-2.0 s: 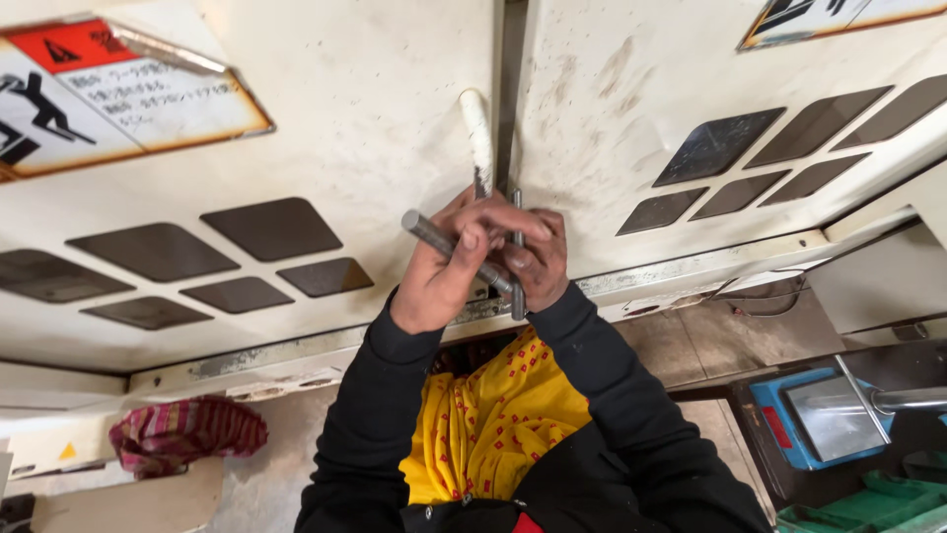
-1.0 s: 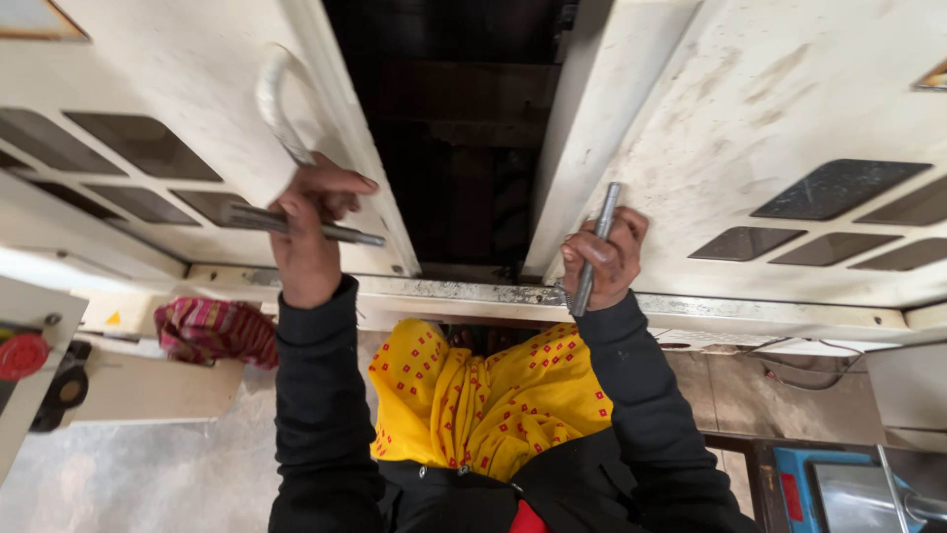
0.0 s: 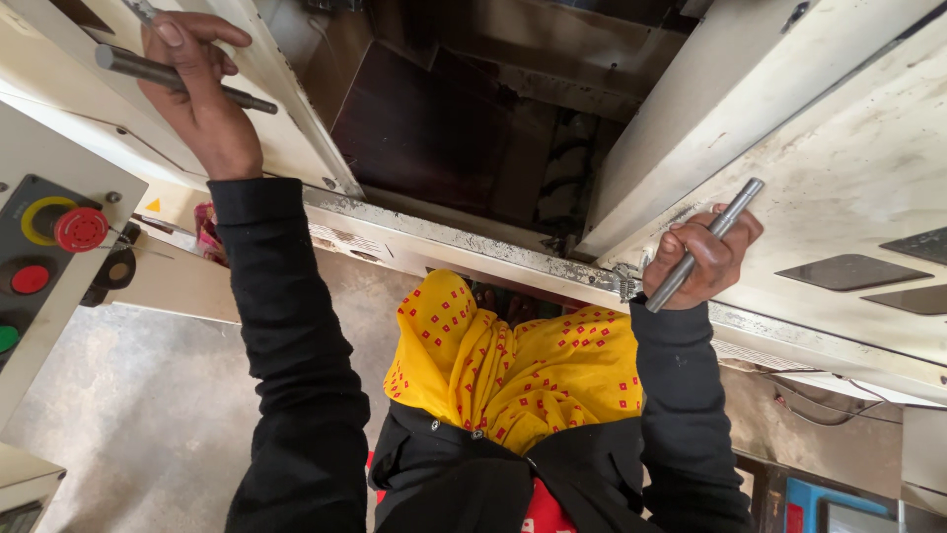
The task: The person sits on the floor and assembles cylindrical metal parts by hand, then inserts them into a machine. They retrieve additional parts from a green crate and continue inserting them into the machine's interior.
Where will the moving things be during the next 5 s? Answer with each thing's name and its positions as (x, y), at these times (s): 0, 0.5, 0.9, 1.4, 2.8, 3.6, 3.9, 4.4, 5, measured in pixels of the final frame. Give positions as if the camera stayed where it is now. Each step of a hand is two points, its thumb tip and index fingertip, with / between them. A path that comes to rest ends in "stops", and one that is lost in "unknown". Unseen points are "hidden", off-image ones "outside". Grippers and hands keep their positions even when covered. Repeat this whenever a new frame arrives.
left hand: (161, 29)/(222, 39) (171, 36)/(205, 38) (181, 37)/(225, 45) (184, 36)/(238, 56) (185, 39)/(239, 59) (180, 44)/(234, 61) stops

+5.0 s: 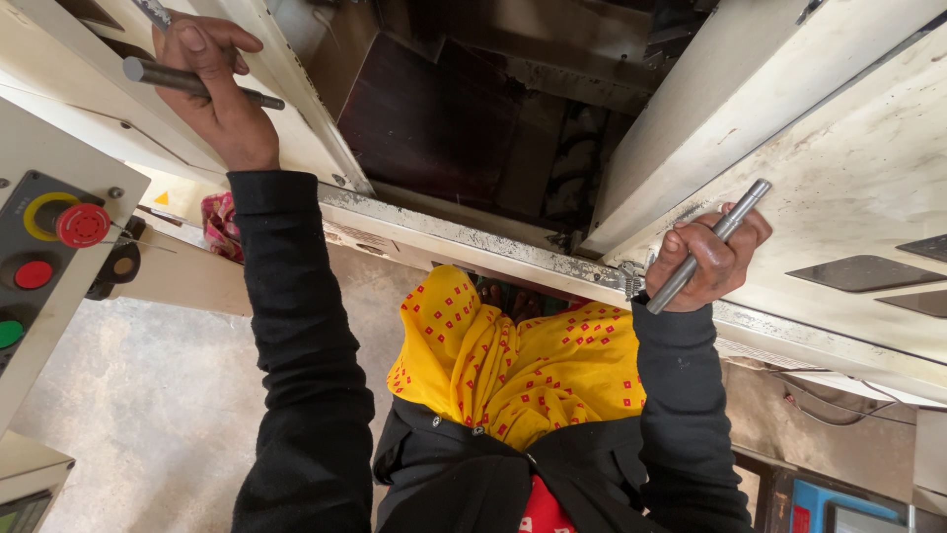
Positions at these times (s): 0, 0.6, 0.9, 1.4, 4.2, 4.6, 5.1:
dark steel rod: (201, 84) (202, 86) (201, 87) (204, 86) (216, 73) (233, 83) (244, 99)
shiny steel rod with bored end: (709, 246) (710, 247) (710, 248) (713, 248) (474, 306) (450, 188) (414, 191)
cream sliding door with white handle: (148, 89) (154, 91) (154, 92) (155, 95) (225, 108) (224, 105) (211, 107)
cream sliding door with chrome handle: (834, 207) (830, 212) (828, 213) (709, 274) stops
left hand: (185, 37)/(244, 56) (186, 38)/(244, 56) (184, 40)/(242, 57) (194, 41)/(230, 45) (220, 35)/(219, 67) (229, 46)/(240, 58) (243, 47)/(230, 28)
right hand: (676, 232)/(683, 235) (674, 239)/(686, 243) (673, 240)/(685, 241) (677, 245)/(688, 241) (465, 320)/(450, 307) (455, 190)/(446, 179) (412, 188)/(396, 184)

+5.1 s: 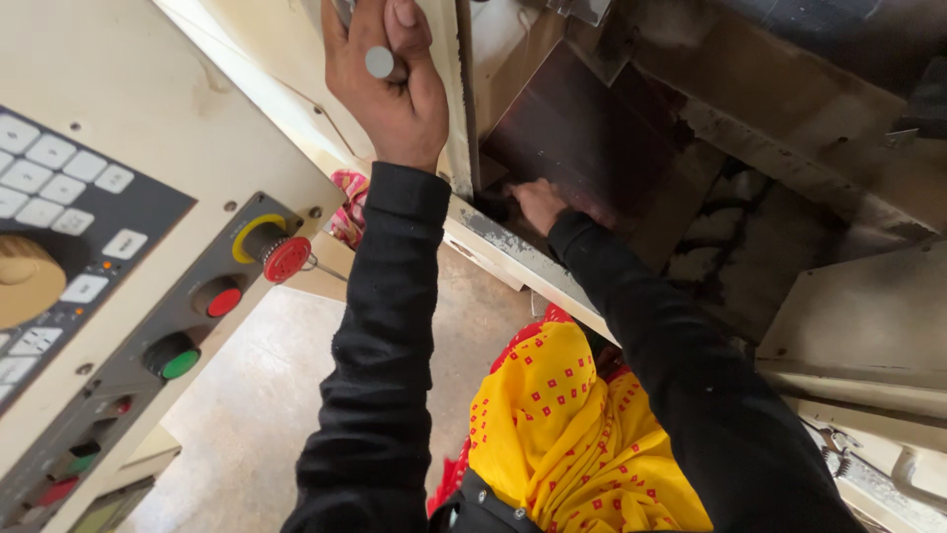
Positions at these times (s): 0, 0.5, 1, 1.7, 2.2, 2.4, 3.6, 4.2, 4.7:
dark steel rod: (385, 65) (378, 60) (374, 57) (382, 39) (376, 52) (379, 49) (374, 55) (368, 54) (350, 51)
cream sliding door with white handle: (348, 67) (338, 62) (334, 60) (334, 73) (327, 59) (327, 67) (318, 59) stops
left hand: (403, 6)/outside (392, 4)/outside (380, 5)/(380, 6) (393, 7)/(385, 6) (386, 6)/(384, 15) (392, 12)/(389, 23) (384, 5)/(384, 32) (379, 11)/(377, 36) (362, 14)/(364, 36)
right hand: (511, 189)/(495, 179) (491, 199)/(481, 188) (577, 217)/(576, 208) (561, 203)/(566, 201) (513, 205)/(501, 192) (523, 202)/(521, 198) (487, 220)/(474, 203) (480, 212)/(465, 197) (502, 213)/(496, 198)

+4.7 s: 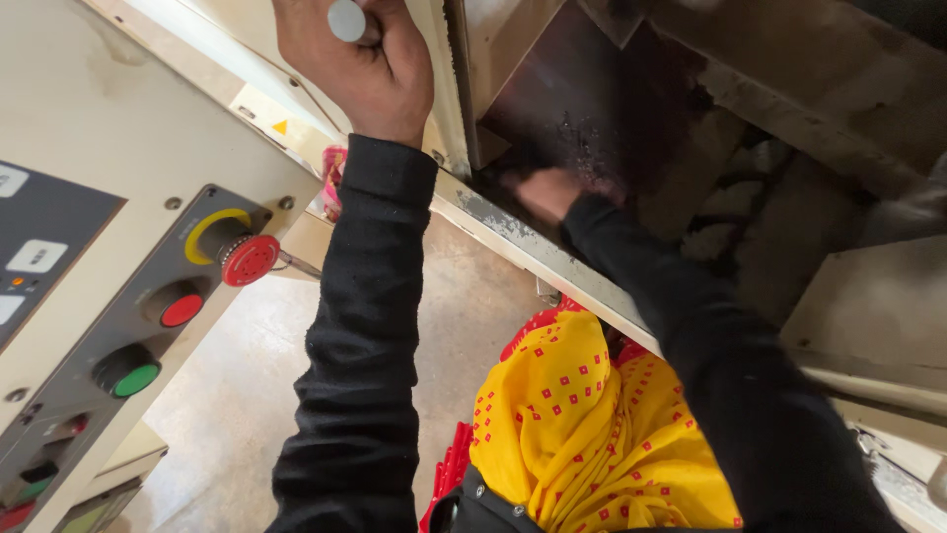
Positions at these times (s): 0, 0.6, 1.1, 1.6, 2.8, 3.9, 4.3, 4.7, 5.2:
dark steel rod: (354, 24) (367, 30) (356, 34) (367, 21) outside (620, 473) (614, 465) (584, 421) (591, 441)
shiny steel rod with bored end: hidden hidden hidden hidden (649, 183) (671, 412) (663, 402) (665, 403) (671, 417)
cream sliding door with white handle: (326, 47) (329, 47) (322, 42) (331, 52) (312, 26) (394, 215) stops
left hand: outside/(370, 6) outside outside outside outside (683, 465)/(714, 444) (675, 463)/(702, 440) (649, 424)/(667, 429) (665, 457)/(688, 442)
right hand: (517, 195)/(510, 179) (533, 193)/(525, 188) (505, 190)/(478, 175) (519, 204)/(490, 182) (656, 211)/(654, 189) (666, 413)/(685, 403) (668, 408)/(687, 394) (669, 409)/(695, 404) (677, 424)/(693, 409)

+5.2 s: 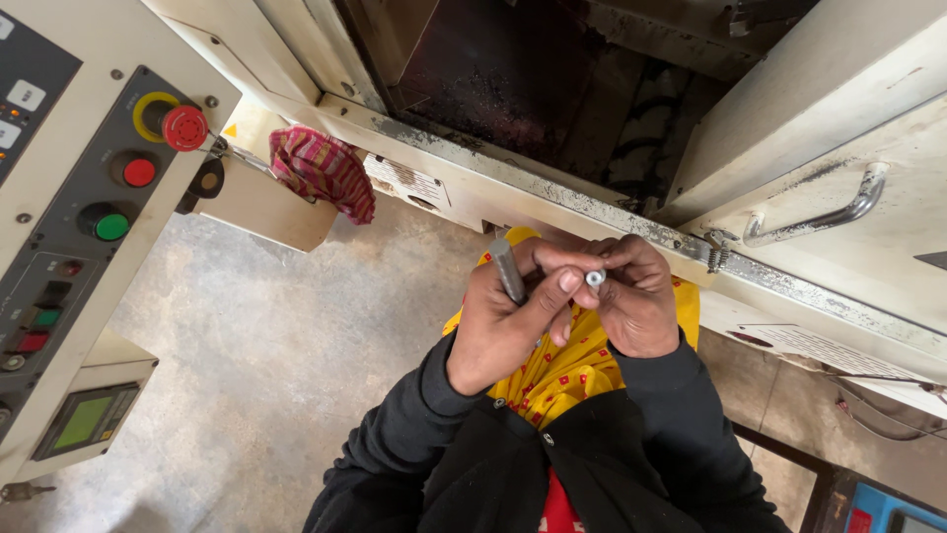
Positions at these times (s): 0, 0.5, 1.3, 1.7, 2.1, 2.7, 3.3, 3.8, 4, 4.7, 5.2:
dark steel rod: (512, 281) (517, 285) (511, 252) (480, 252) (467, 260) (445, 250) (534, 279) (571, 320) (571, 274) (554, 203) (558, 201)
shiny steel rod with bored end: (595, 278) (602, 284) (629, 251) (829, 269) (827, 245) (768, 314) (723, 367) (623, 334) hidden hidden hidden
cream sliding door with chrome handle: (851, 207) (851, 207) (851, 207) (943, 200) outside outside outside stops
left hand: (567, 274)/(588, 265) (567, 271)/(578, 262) (543, 228)/(571, 231) (512, 229)/(533, 241) (496, 249)/(515, 253) (470, 244)/(484, 250) (558, 281)/(563, 279) (589, 329)/(596, 313) (564, 277)/(586, 266) (548, 206)/(570, 189) (551, 208)/(573, 190)
right hand: (601, 282)/(611, 266) (591, 281)/(602, 264) (658, 258)/(657, 230) (808, 235)/(813, 226) (809, 221)/(805, 227) outside (749, 371)/(732, 354) (629, 349)/(625, 327) (816, 349)/(798, 324) (902, 282)/(907, 293) (937, 305)/(943, 316)

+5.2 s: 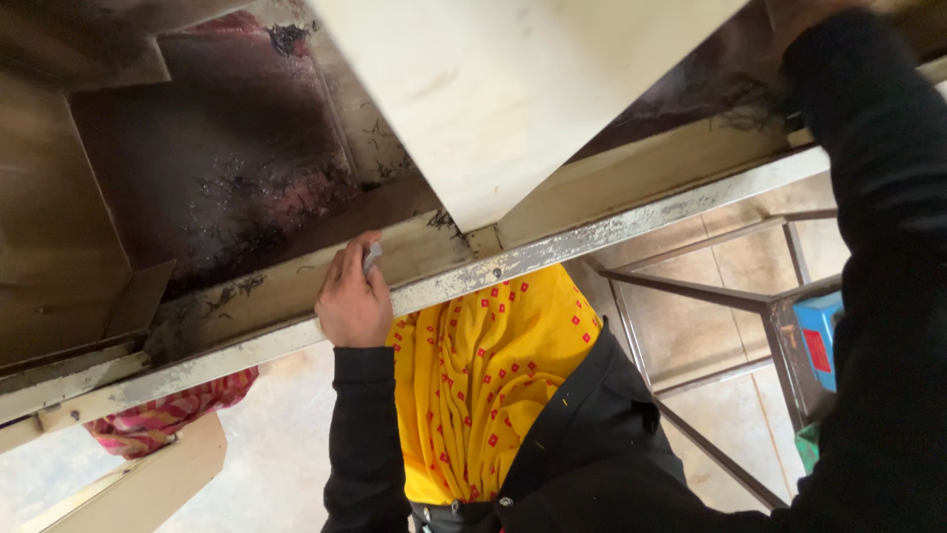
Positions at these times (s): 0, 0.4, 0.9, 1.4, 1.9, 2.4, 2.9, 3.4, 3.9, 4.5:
dark steel rod: (370, 258) (369, 259) (365, 252) (363, 255) (366, 252) (367, 251) (362, 255) (359, 251) (366, 257) (586, 322)
shiny steel rod with bored end: hidden hidden hidden hidden hidden hidden hidden hidden (708, 105) (587, 253)
left hand: (370, 267)/(373, 237) (368, 265)/(370, 237) (366, 260)/(367, 232) (366, 260)/(366, 231) (366, 257)/(368, 233) (368, 259)/(369, 230) (365, 260)/(365, 234) (363, 256)/(364, 230) (378, 241)/(382, 223) (609, 302)/(633, 271)
right hand: (753, 56)/(764, 59) (731, 68)/(742, 70) (757, 80)/(768, 83) (765, 51)/(779, 55) (697, 48)/(705, 51) (716, 35)/(720, 38) (726, 97)/(730, 97) (698, 79)/(700, 74) (732, 116)/(728, 116) (619, 236)/(591, 228)

